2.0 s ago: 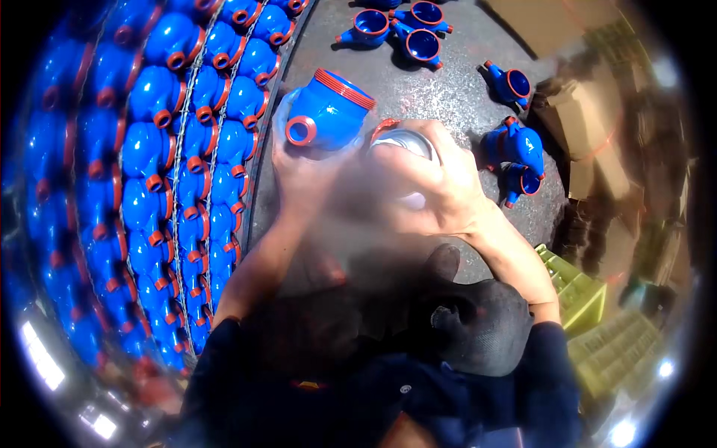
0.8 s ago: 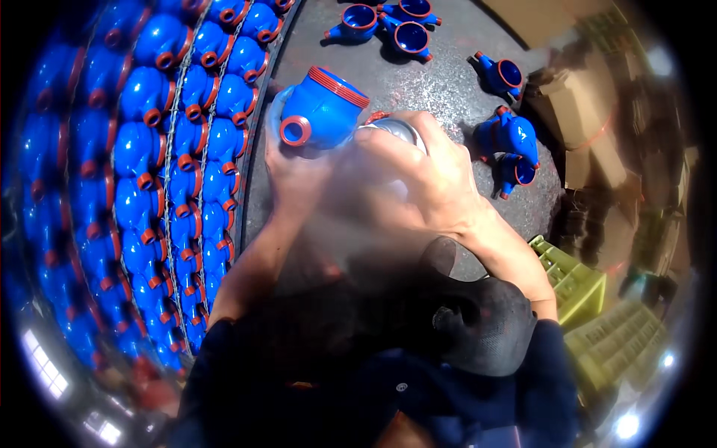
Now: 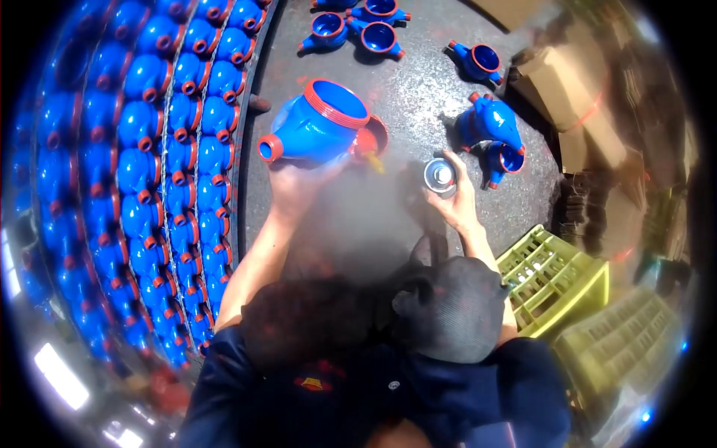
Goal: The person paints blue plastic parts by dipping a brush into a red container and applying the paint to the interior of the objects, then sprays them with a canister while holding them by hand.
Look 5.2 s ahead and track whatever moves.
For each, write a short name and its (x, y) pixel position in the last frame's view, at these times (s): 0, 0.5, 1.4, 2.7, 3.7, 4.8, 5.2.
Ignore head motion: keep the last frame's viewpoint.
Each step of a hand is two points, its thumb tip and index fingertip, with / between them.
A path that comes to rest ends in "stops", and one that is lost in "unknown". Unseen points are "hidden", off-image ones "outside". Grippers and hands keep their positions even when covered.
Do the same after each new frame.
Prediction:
spray can: (439, 176) (491, 146) (422, 138) (433, 179) stops
blue housing with red rims: (317, 123) (305, 98) (339, 92) (517, 140) (543, 177) stops
blue housing with red rims: (378, 39) (378, 39) (378, 39) (378, 39) (402, 68) (301, 99) (306, 104)
left hand: (346, 157)/(323, 122) (344, 134)/(297, 98) (384, 126)/(315, 71) (455, 140)/(459, 76) (373, 76)/(385, 42) (330, 129)/(287, 78) (330, 132)/(288, 82)
right hand: (424, 191)/(444, 151) (577, 125)/(559, 88) (413, 180)/(411, 123) (539, 170)/(526, 154) (551, 159)/(567, 149) (441, 159)/(422, 126) (427, 200)/(438, 156)

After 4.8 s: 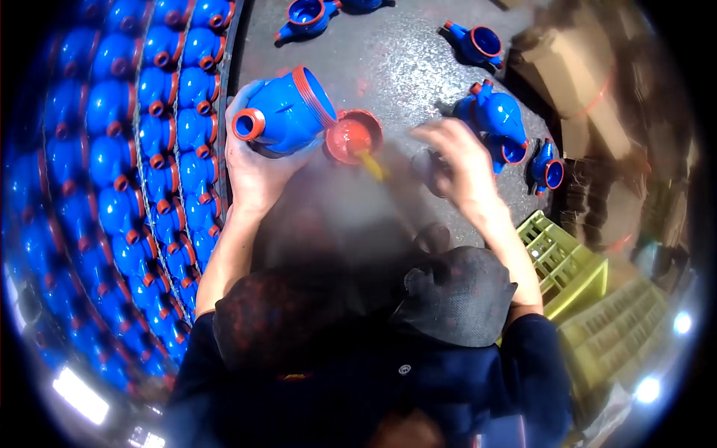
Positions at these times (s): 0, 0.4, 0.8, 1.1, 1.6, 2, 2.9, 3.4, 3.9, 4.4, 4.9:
spray can: (431, 170) (437, 178) (432, 163) (381, 152) (378, 152) (456, 145) stops
yellow-handled paintbrush: (369, 160) (369, 160) (369, 160) (369, 160) (369, 160) (369, 160) (399, 158) (384, 174) (441, 125) (399, 81) (388, 120)
blue housing with red rims: (285, 112) (291, 116) (289, 107) (290, 109) (290, 109) (282, 111) (280, 118) (304, 123) (304, 122) (317, 131) (298, 123)
left hand: (321, 140)/(265, 86) (322, 143)/(267, 90) (316, 128)/(251, 86) (325, 130)/(259, 86) (326, 131)/(258, 88) (314, 128)/(251, 91) (299, 136)/(252, 98) (309, 139)/(282, 98) (315, 143)/(276, 99) (328, 147)/(289, 103) (326, 140)/(271, 97)
right hand: (445, 161)/(425, 129) (428, 198)/(439, 151) (411, 195)/(417, 152) (375, 204)/(346, 158) (371, 196)/(346, 154) (440, 156)/(466, 113) (410, 180)/(409, 165) (408, 202)/(400, 189) (455, 134)/(456, 110) (386, 76)/(390, 63) (380, 124)/(380, 105)

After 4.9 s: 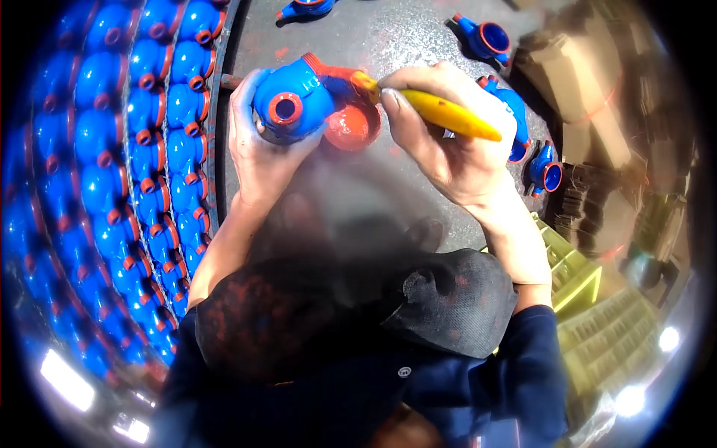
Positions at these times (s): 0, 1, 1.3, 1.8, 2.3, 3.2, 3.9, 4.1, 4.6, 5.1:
yellow-handled paintbrush: (398, 97) (382, 140) (364, 148) (354, 145) (353, 154) hidden (406, 132) stops
blue housing with red rims: (294, 101) (259, 87) (311, 39) (502, 28) (507, 38) stops
blue housing with red rims: (308, 7) (308, 7) (308, 7) (308, 7) (308, 7) (306, 20) (401, 48) (414, 61) (390, 75) (362, 33)
left hand: (321, 122)/(266, 72) (298, 112)/(261, 81) (351, 79)/(300, 21) (484, 36)/(510, 7) (473, 41)/(514, 18) (304, 10)/(302, 8) (366, 34)/(367, 69) (362, 15)/(365, 35) (384, 109)/(390, 60) (395, 74)/(346, 21)
right hand: (385, 104)/(388, 83) (386, 148)/(390, 134) (371, 154)/(361, 135) (365, 154)/(355, 142) (360, 154)/(347, 141) (394, 117)/(382, 84) (426, 77)/(443, 38) (457, 88)/(460, 48) (481, 157)/(499, 107) (426, 161)/(474, 119)

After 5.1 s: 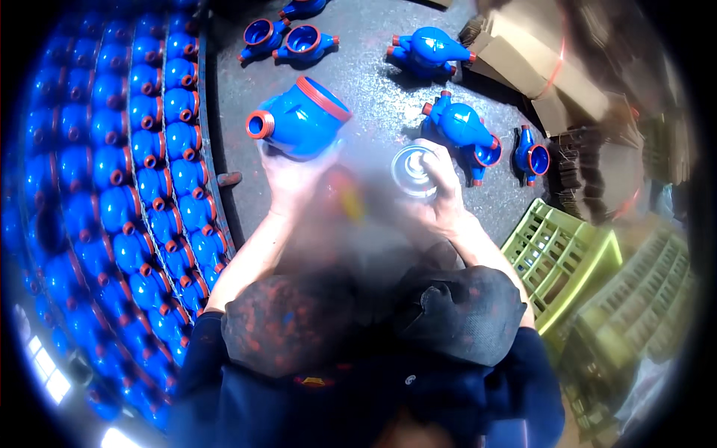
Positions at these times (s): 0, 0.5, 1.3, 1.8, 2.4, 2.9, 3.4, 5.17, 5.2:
spray can: (416, 171) (358, 163) (407, 178) stops
yellow-handled paintbrush: (350, 199) (350, 199) (350, 199) (346, 207) (323, 203) (331, 211) (352, 219) (346, 214) (346, 214)
blue housing with red rims: (300, 119) (292, 123) (280, 121) (262, 159) (281, 204) (271, 193) (247, 184) (376, 109) (389, 107)
left hand: (336, 147)/(283, 115) (332, 148)/(278, 116) (320, 141)/(267, 115) (294, 175)/(235, 147) (296, 213)/(257, 187) (302, 210)/(246, 179) (280, 203)/(244, 175) (372, 148)/(378, 102) (392, 146)/(393, 99)
right hand: (393, 206)/(412, 159) (351, 207)/(328, 165) (401, 197)/(400, 150) (355, 213)/(346, 205) (358, 194)/(349, 175) (350, 213)/(340, 196) (345, 221)/(337, 208) (425, 141)/(390, 142) (439, 144)/(405, 141)

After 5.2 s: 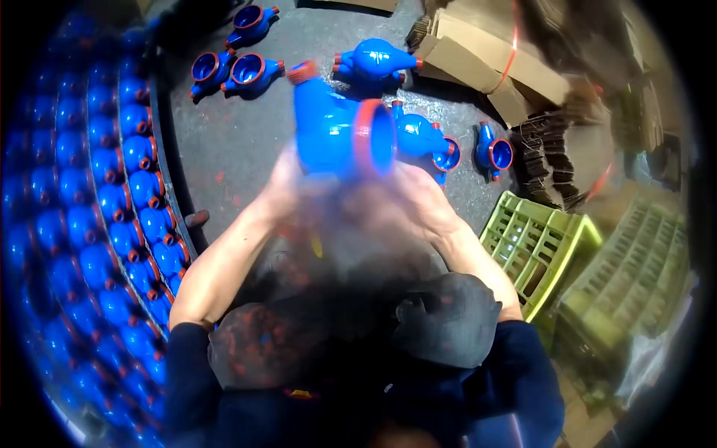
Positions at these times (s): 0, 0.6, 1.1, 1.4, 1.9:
blue housing with red rims: (339, 134) (486, 118) (454, 109) stops
blue housing with red rims: (250, 74) (250, 74) (257, 90) (276, 109) (335, 139)
left hand: (341, 182)/(343, 126) (255, 78)/(275, 94) (254, 100)/(246, 89) (268, 127)/(251, 99) (335, 184)/(297, 122)
right hand: (393, 167)/(359, 167) (512, 134)/(507, 127) (480, 115)/(475, 109) (459, 112)/(459, 92) (367, 131)/(353, 106)

